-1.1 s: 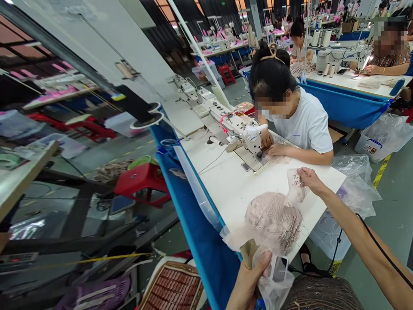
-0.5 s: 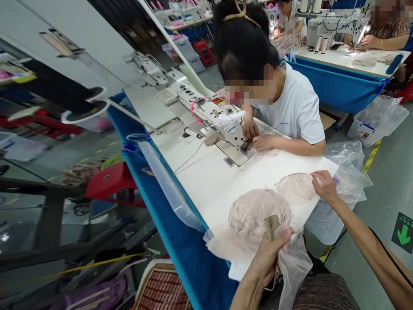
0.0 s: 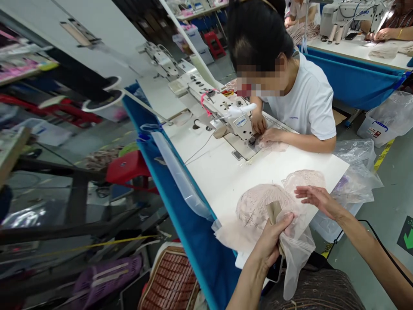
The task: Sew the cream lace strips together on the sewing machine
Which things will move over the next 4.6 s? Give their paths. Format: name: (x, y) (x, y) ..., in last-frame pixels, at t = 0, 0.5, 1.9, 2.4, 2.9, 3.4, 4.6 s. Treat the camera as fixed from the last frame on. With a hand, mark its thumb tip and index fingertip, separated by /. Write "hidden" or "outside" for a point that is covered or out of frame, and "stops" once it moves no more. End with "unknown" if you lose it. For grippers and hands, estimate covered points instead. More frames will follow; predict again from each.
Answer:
bunch of sheer mesh fabric with tan strip: (294, 243) (283, 245) (239, 272) (250, 265) (218, 307) outside (222, 288)
left hand: (293, 214)/(292, 211) (285, 226)/(282, 219) unknown
right hand: (308, 186)/(296, 188) (291, 220)/(292, 223) (263, 242)/(258, 231) (263, 249)/(259, 243) (252, 254)/(258, 245) (248, 244)/(260, 239) (242, 251)/(249, 252)

